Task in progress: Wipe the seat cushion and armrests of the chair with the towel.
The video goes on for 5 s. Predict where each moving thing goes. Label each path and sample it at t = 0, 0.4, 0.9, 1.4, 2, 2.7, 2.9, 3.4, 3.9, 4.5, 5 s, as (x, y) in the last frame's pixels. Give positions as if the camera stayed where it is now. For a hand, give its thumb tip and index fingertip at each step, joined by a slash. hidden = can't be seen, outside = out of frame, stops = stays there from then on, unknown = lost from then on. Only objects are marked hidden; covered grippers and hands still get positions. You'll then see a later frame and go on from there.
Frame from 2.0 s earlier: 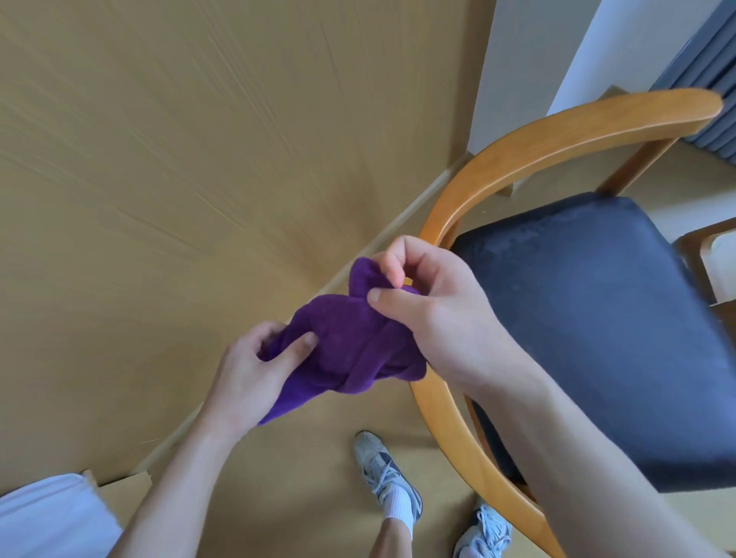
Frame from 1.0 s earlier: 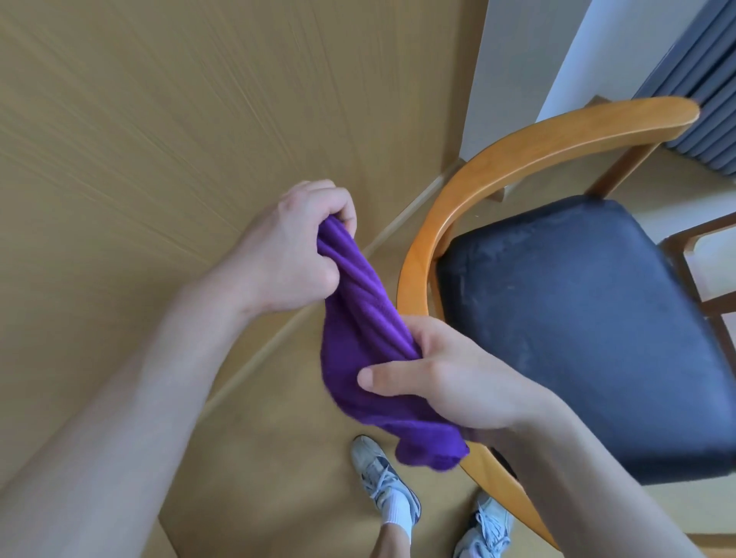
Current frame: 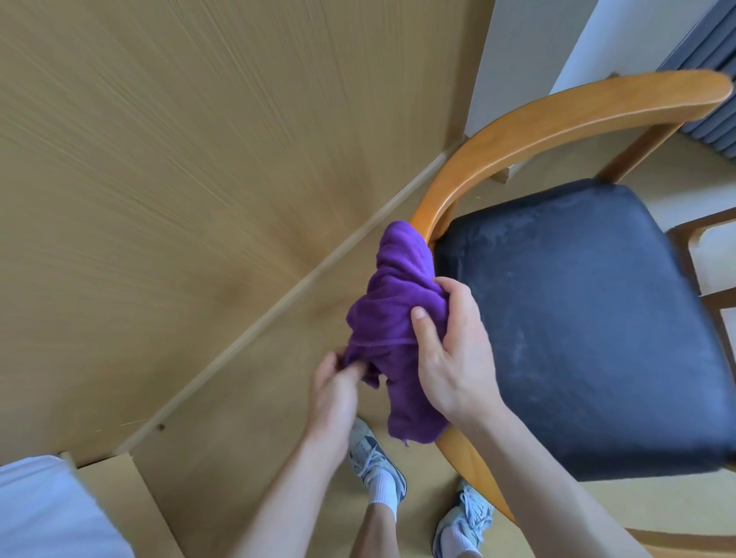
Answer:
purple towel: (400, 326) (405, 320) (417, 320) (391, 351) (407, 286) (427, 393) (419, 340) (422, 275) (445, 206) (527, 141) (619, 113)
left hand: (364, 370)/(369, 364) (347, 291)/(366, 277) (368, 251)/(377, 244) (312, 430)/(346, 392) (392, 252)/(413, 255) (428, 420)/(415, 384) (409, 334)/(401, 317) (410, 247)/(413, 210) (446, 186)/(448, 158) (535, 112)/(532, 111) (640, 78)/(629, 83)
right hand: (420, 308)/(426, 282) (464, 264)/(444, 283) (425, 255)/(415, 255) (422, 329)/(400, 329) (417, 262)/(428, 240) (460, 403)/(439, 349) (450, 320)/(424, 283) (429, 286)/(416, 256) (459, 206)/(450, 176) (572, 113)/(573, 106) (666, 95)/(674, 87)

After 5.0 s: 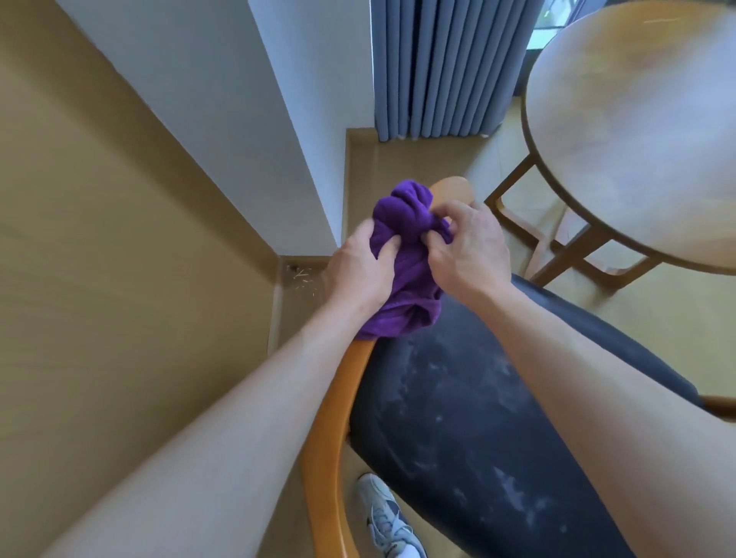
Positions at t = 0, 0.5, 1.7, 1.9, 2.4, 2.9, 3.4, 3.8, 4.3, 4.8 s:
purple towel: (405, 260) (442, 215) (405, 241) (397, 242) (407, 231) (420, 232) (413, 237) (404, 242) (406, 240) (412, 223)
left hand: (396, 230)/(388, 229) (432, 213)/(423, 187) (375, 284)/(377, 225) (381, 286)/(385, 231) (388, 284)/(376, 232) (388, 288)/(389, 234) (390, 284)/(378, 231) (385, 282)/(375, 229) (381, 280)/(373, 226) (379, 282)/(375, 235)
right hand: (428, 227)/(426, 213) (490, 196)/(475, 173) (420, 286)/(412, 247) (411, 213)/(412, 184) (425, 208)/(413, 184) (445, 196)/(436, 169) (444, 198)/(455, 165) (417, 245)/(418, 203) (414, 239)/(402, 207) (395, 275)/(404, 226)

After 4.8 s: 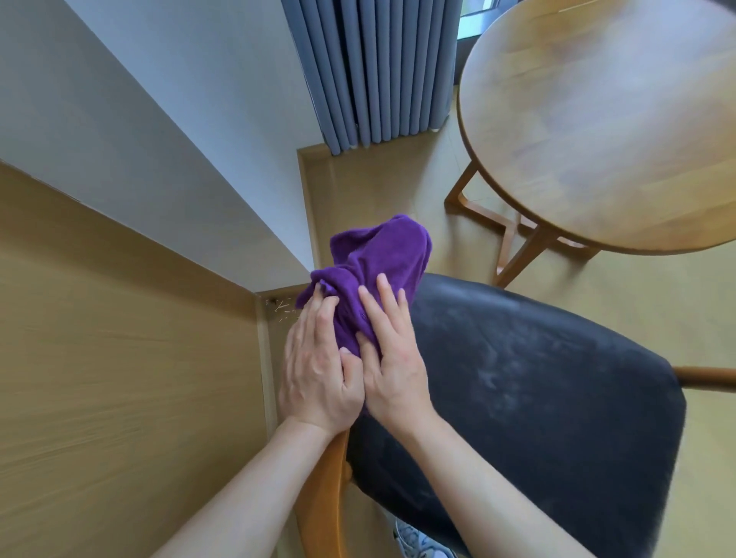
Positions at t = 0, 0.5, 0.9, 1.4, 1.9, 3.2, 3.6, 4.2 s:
purple towel: (368, 278) (374, 289) (386, 303) (371, 314) (414, 418) (430, 364) (426, 386) (409, 446)
left hand: (346, 347)/(335, 296) (345, 338)/(338, 291) (346, 333)/(339, 291) (344, 343)/(339, 298) (353, 341)/(342, 301) (362, 353)/(364, 298) stops
right hand: (362, 332)/(360, 284) (377, 285)/(405, 237) (390, 277)/(409, 235) (374, 359)/(379, 306) (436, 430)/(405, 403) (372, 385)/(371, 354) (379, 413)/(384, 372) (366, 471)/(356, 449)

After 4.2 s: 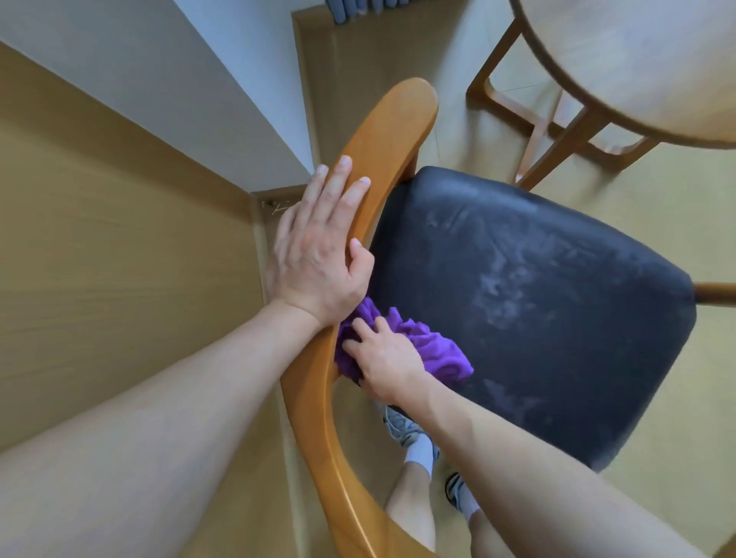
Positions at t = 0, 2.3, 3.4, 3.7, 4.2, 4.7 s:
purple towel: (403, 345) (528, 334) (451, 227) (420, 234) (431, 239) (439, 224)
left hand: (354, 240)/(359, 174) (391, 290)/(358, 287) (393, 286)/(370, 285) (391, 286)/(370, 284) (395, 284)/(371, 283) (395, 281)/(371, 284)
right hand: (359, 365)/(349, 345) (493, 348)/(504, 320) (418, 210)/(431, 186) (388, 245)/(388, 222) (407, 245)/(403, 230) (411, 246)/(401, 220)

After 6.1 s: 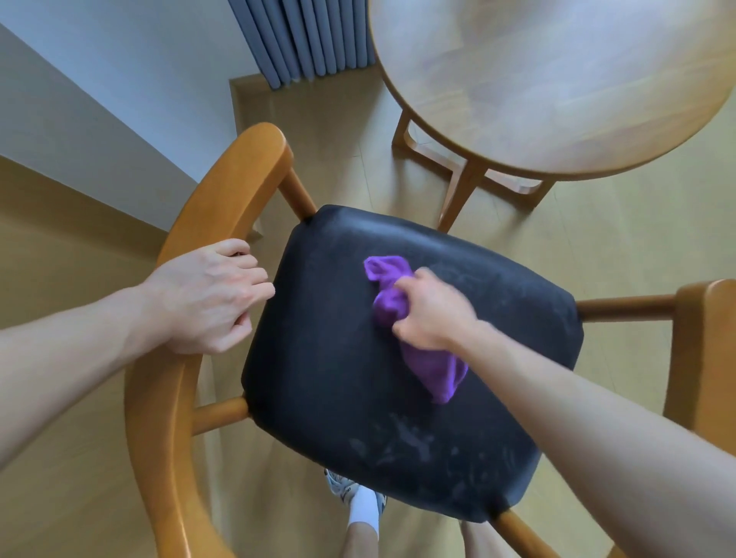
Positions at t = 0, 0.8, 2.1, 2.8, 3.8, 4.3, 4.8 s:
purple towel: (420, 328) (464, 310) (468, 274) (513, 294) (551, 367) (541, 384) (522, 388)
left hand: (257, 317)/(253, 299) (266, 316)/(273, 279) (413, 390)/(410, 295) (420, 388)/(416, 295) (413, 362)/(460, 286) stops
right hand: (400, 319)/(400, 301) (442, 300)/(451, 277) (449, 278)/(442, 241) (483, 309)/(497, 266) (548, 373)/(552, 365) (493, 390)/(550, 357) (512, 372)/(539, 362)

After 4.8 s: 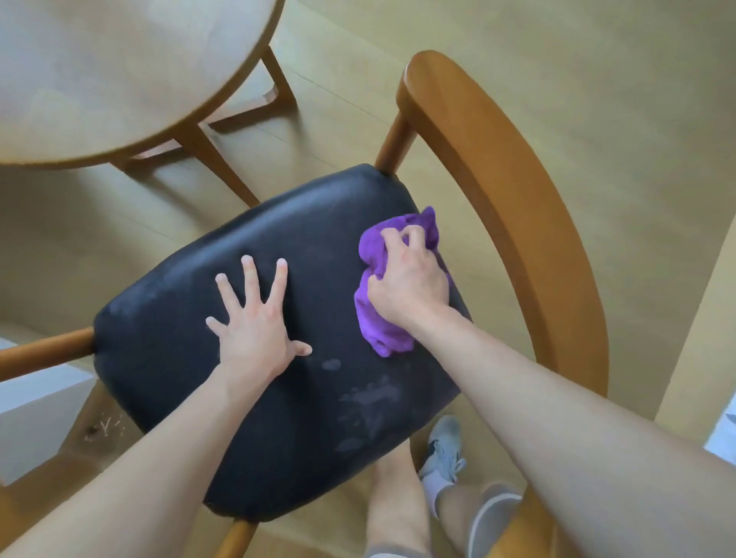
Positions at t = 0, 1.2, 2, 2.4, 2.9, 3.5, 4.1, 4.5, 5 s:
purple towel: (394, 280) (386, 386) (417, 403) (401, 407) (441, 335) (423, 311) (416, 286) (391, 227) (377, 212)
left hand: (313, 348)/(280, 258) (370, 441)/(335, 420) outside (521, 431)/(531, 439) (534, 440)/(553, 449) (527, 399)/(549, 392) (516, 330)/(521, 316) (515, 308)/(526, 291) (515, 312)/(531, 296)
right hand: (376, 277)/(386, 247) (377, 410)/(363, 398) (424, 435)/(393, 445) (419, 415)/(388, 433) (453, 347)/(453, 364) (453, 323)/(455, 325) (425, 316)/(417, 331) (404, 210)/(412, 231) (402, 205)/(404, 211)

